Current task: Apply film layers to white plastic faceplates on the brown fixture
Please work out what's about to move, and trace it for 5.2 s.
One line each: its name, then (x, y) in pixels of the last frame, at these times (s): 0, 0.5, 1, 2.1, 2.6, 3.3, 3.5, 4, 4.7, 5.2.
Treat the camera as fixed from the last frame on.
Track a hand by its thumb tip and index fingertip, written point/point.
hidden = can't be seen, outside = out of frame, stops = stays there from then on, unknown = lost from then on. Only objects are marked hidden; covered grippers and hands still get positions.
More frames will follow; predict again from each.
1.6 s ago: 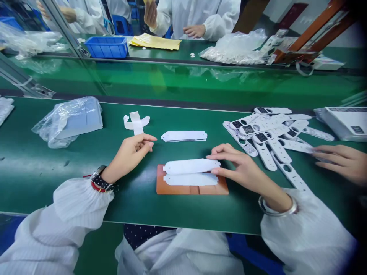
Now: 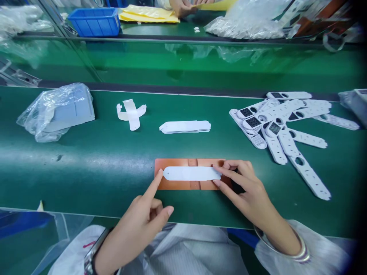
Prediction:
white backing liner: hidden hidden hidden hidden hidden (175, 170) (175, 170) (175, 174) (172, 173) (166, 173)
left hand: (171, 204)/(160, 171) (170, 200)/(161, 173) (170, 198)/(153, 169) (163, 195)/(163, 169) (154, 187)/(164, 169) (153, 189)/(165, 171) (154, 189)/(165, 171) (153, 187)/(167, 172) (150, 185)/(163, 171) (151, 172)/(160, 155)
right hand: (219, 179)/(210, 167) (218, 178)/(211, 168) (218, 178)/(213, 168) (171, 184)/(170, 180) (164, 173)/(165, 177) (162, 174)/(170, 173) (163, 174)/(172, 172) (175, 178)/(160, 174) (173, 179)/(163, 176) (171, 179)/(161, 175)

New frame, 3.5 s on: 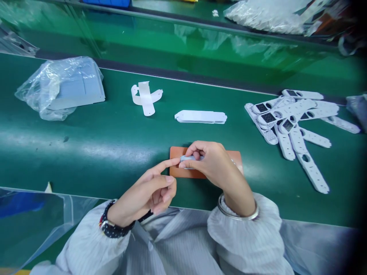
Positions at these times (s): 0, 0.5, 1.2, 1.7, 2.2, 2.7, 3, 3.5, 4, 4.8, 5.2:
white backing liner: (192, 159) (193, 162) (191, 161) (184, 161) (186, 165) (230, 166) (258, 170) (293, 192) (221, 129) (144, 91) (143, 95)
left hand: (174, 175)/(181, 159) (174, 174)/(184, 160) (171, 171)/(180, 159) (169, 159)/(176, 143) (178, 162)/(188, 144) (178, 162)/(185, 143) (179, 160)/(184, 144) (180, 159)/(181, 146) (137, 85)/(136, 82) (129, 83)/(132, 86) (138, 93)/(135, 87)
right hand: (178, 162)/(188, 161) (192, 166)/(177, 162) (192, 167)/(181, 164) (189, 167)/(178, 163) (182, 164)/(178, 166) (259, 169)/(250, 171) (308, 182)/(295, 181) outside/(365, 188) (259, 112)/(258, 112) (151, 73)/(154, 76) (159, 70)/(162, 76)

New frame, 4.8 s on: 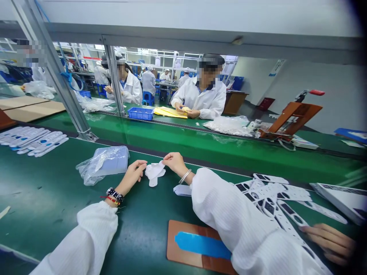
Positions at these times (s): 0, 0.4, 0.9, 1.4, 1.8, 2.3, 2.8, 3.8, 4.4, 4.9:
white plastic faceplate: (247, 205) (247, 205) (247, 205) (247, 205) (241, 199) (253, 192) (215, 199) (211, 241) (209, 240) (207, 239)
left hand: (147, 164)/(148, 164) (152, 170)/(149, 164) (148, 166)/(146, 162) (173, 271)/(185, 218) (180, 254)/(189, 209) (194, 203)/(199, 199) (196, 204)/(194, 209) (183, 228)/(183, 220) (186, 238)/(187, 230) (186, 236)/(187, 232)
right hand: (161, 157)/(162, 158) (166, 157)/(168, 160) (215, 156)/(214, 154) (233, 191)/(228, 182) (231, 193)/(224, 175) (249, 181)/(245, 176) (232, 203)/(234, 191) (234, 253)/(229, 234) (231, 252)/(226, 235) (231, 252)/(225, 234)

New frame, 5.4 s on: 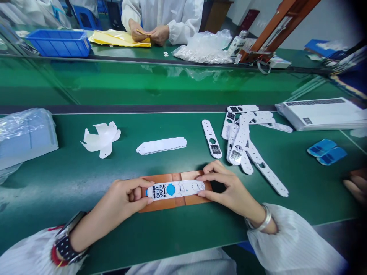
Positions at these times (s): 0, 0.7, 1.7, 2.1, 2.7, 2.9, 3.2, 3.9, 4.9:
blue film strip with white backing: hidden hidden (161, 145) (161, 145) (166, 144) (181, 156) (178, 188) stops
right hand: (199, 191)/(196, 181) (198, 190)/(195, 185) (181, 150)/(174, 138) (177, 148)/(174, 139) (184, 149)/(183, 140) (196, 164)/(194, 153) (196, 193)/(192, 182) (197, 192)/(192, 181) (145, 190)/(149, 193)

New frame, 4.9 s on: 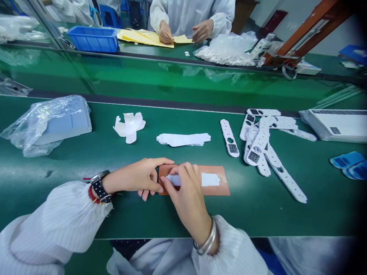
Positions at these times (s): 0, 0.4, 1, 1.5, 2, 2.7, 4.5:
white backing liner: hidden hidden (175, 178) (173, 176) (174, 179) (174, 180) (125, 111)
left hand: (164, 190)/(174, 164) (164, 183)/(175, 164) (165, 181)/(175, 165) (160, 180)/(173, 163) (162, 180)/(174, 168) (166, 178)/(173, 171) (105, 82)/(121, 91)
right hand: (166, 176)/(170, 179) (171, 176)/(169, 183) (173, 175)/(171, 185) (169, 182)/(163, 177) (169, 177)/(167, 184) (171, 179)/(168, 187) (205, 209)/(201, 211)

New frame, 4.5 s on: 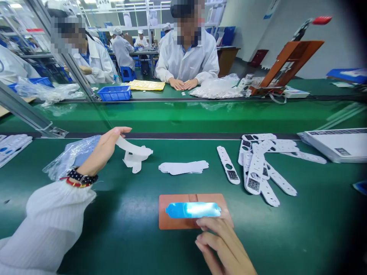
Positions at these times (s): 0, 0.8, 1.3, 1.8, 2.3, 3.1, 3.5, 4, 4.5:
white backing liner: (133, 148) (134, 157) stops
white plastic faceplate: (228, 165) (228, 165) (228, 165) (228, 165) (229, 163) (189, 198) (201, 212) (198, 212) (197, 211)
left hand: (121, 130)/(131, 132) (131, 144)/(137, 140) (134, 142)/(138, 137) (133, 141)/(134, 141) (126, 139)/(131, 139) (177, 201)/(183, 197) (169, 202)/(172, 194) (170, 218)/(174, 203) (172, 216)/(175, 207)
right hand: (203, 242)/(199, 245) (207, 233)/(202, 232) (213, 231)/(208, 233) (235, 168)/(235, 168) (225, 161)/(229, 145) (212, 205)/(205, 187) (224, 217)/(219, 202) (219, 216)/(213, 204) (217, 216)/(212, 203)

